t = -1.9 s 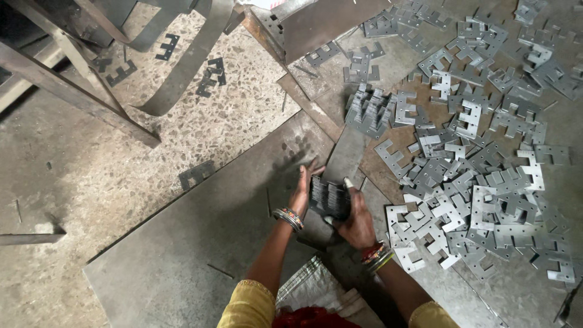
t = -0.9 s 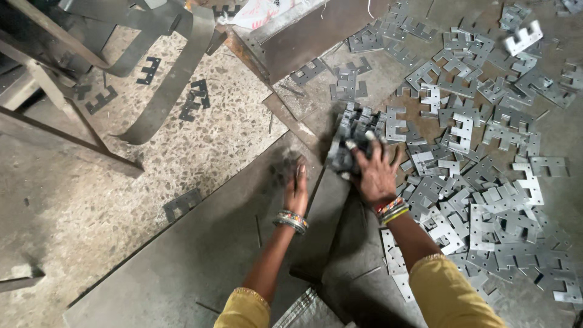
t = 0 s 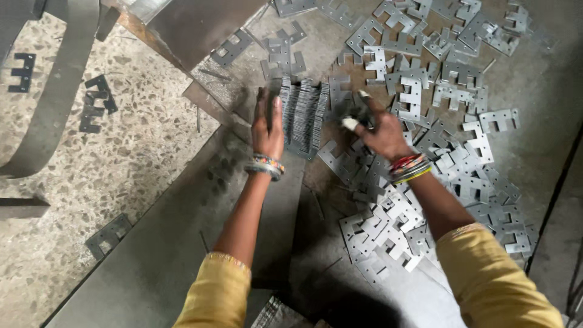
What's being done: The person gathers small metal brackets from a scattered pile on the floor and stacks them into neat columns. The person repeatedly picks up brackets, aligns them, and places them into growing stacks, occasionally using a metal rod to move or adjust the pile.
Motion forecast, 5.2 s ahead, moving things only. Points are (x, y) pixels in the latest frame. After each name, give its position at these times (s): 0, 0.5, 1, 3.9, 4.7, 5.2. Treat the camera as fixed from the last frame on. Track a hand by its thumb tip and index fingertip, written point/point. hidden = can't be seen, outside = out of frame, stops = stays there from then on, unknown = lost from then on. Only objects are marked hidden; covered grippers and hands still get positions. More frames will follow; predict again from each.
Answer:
stack of E-shaped metal brackets: hidden hidden hidden (388, 253) (373, 266) (390, 284)
left hand: (277, 104)/(268, 90) (370, 244)/(349, 220) (383, 247)/(363, 220) (397, 262)/(394, 239) (377, 263)/(372, 245) (379, 251)/(401, 266)
right hand: (351, 128)/(366, 98) (422, 212)/(425, 177) (441, 277)/(444, 261) (439, 269)/(444, 248) (460, 296)/(454, 277) (449, 281)/(449, 266)

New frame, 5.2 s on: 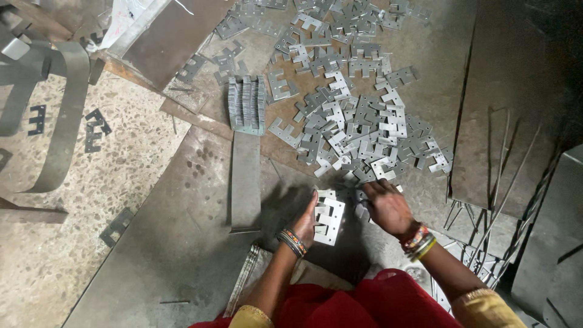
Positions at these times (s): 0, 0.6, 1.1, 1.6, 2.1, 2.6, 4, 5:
stack of E-shaped metal brackets: (328, 219) (326, 214) (323, 211) (319, 218) (318, 214) (308, 217) (314, 217) (317, 222)
left hand: (311, 192)/(336, 203) (312, 195)/(332, 199) (313, 192)/(327, 194) (302, 191)/(325, 200) (299, 189)/(322, 193) (297, 202)/(305, 198) (303, 189)/(316, 195) (312, 208)/(321, 204)
right hand: (367, 199)/(362, 186) (375, 188)/(383, 174) (380, 194)/(365, 174) (362, 193)/(347, 178) (367, 180)/(357, 165) (340, 157)/(340, 150) (355, 182)/(340, 164) (394, 135)/(400, 123)

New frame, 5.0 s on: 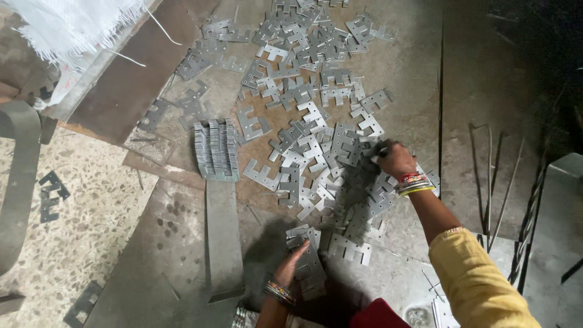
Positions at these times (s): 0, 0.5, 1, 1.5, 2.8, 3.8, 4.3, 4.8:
stack of E-shaped metal brackets: (307, 261) (319, 253) (318, 253) (319, 253) (323, 260) (320, 259) stops
left hand: (301, 247)/(310, 240) (315, 241)/(322, 236) (315, 241)/(321, 239) (315, 245)/(321, 238) (317, 239)/(330, 244) (321, 248)/(332, 252) (307, 236)/(327, 240) (318, 244)/(329, 244)
right hand: (376, 163)/(381, 150) (357, 227)/(359, 211) (369, 230)/(365, 215) (380, 210)/(373, 199) (387, 210)/(386, 196) (378, 221)/(361, 212) (385, 231)/(373, 223) (393, 197)/(385, 175)

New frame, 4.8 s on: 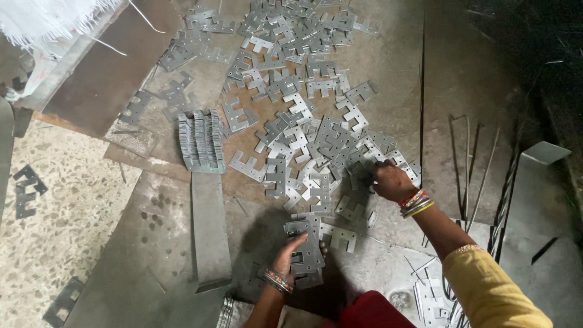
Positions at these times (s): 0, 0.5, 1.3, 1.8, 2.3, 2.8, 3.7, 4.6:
stack of E-shaped metal brackets: (305, 250) (308, 250) (311, 249) (303, 247) (303, 248) (302, 253) (297, 252) (224, 192)
left hand: (303, 237)/(315, 237) (308, 240)/(317, 238) (304, 239)/(314, 238) (294, 239)/(306, 237) (297, 240)/(305, 237) (295, 241)/(309, 242) (289, 243)/(298, 237) (222, 213)/(215, 176)
right hand: (377, 188)/(370, 167) (372, 208)/(373, 190) (372, 199)/(372, 187) (348, 185)/(350, 168) (400, 180)/(409, 164) (376, 184)/(362, 169) (355, 229)/(353, 214) (229, 216)/(225, 172)

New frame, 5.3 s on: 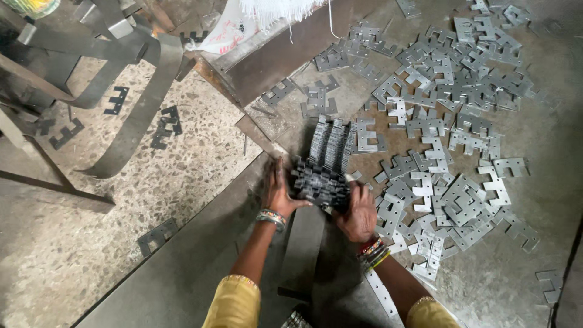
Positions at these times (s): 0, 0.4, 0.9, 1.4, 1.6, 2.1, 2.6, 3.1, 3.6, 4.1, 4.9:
stack of E-shaped metal brackets: (321, 185) (324, 184) (324, 182) (329, 179) stops
stack of E-shaped metal brackets: hidden hidden hidden hidden hidden hidden hidden hidden hidden (397, 235) (424, 285)
left hand: (311, 205)/(281, 154) (316, 202)/(298, 158) (315, 200)/(300, 154) (320, 195)/(306, 150) (320, 195)/(306, 151) (326, 195)/(308, 149) (387, 223)/(384, 188) (377, 237)/(384, 207) (406, 251)/(396, 224) (397, 249)/(389, 235) (408, 278)/(405, 274)
right hand: (335, 210)/(353, 177) (330, 205)/(359, 174) (325, 202)/(357, 166) (324, 200)/(354, 168) (328, 202)/(357, 168) (333, 199)/(356, 163) (413, 158)/(425, 133) (430, 228)/(436, 197) (476, 273)/(488, 260) (444, 255)/(458, 237) (448, 302)/(446, 280)

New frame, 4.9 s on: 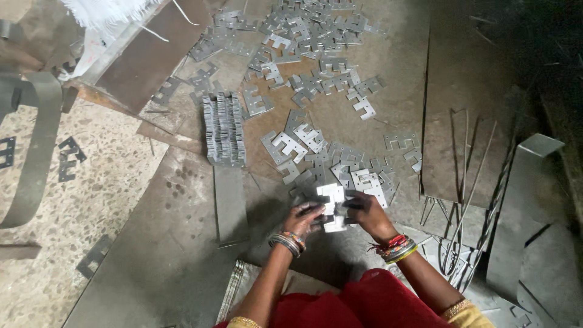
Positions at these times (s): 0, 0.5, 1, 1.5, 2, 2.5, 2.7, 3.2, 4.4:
stack of E-shaped metal brackets: (332, 208) (316, 229) (325, 225) (320, 226) (312, 228) (302, 231) (293, 230) (297, 228) (305, 227)
left hand: (320, 208)/(320, 207) (315, 218)/(319, 215) (321, 210)/(331, 213) (312, 206)/(330, 219) (314, 215)/(323, 219) (291, 208)/(310, 219) (290, 213)/(304, 221) (280, 208)/(300, 214) (293, 211)/(310, 212)
right hand: (347, 211)/(342, 196) (371, 199)/(385, 184) (362, 214)/(369, 194) (369, 215)/(355, 199) (362, 199)/(354, 180) (344, 218)/(329, 203) (329, 203)/(329, 181) (327, 208)/(310, 190) (348, 182)/(355, 178)

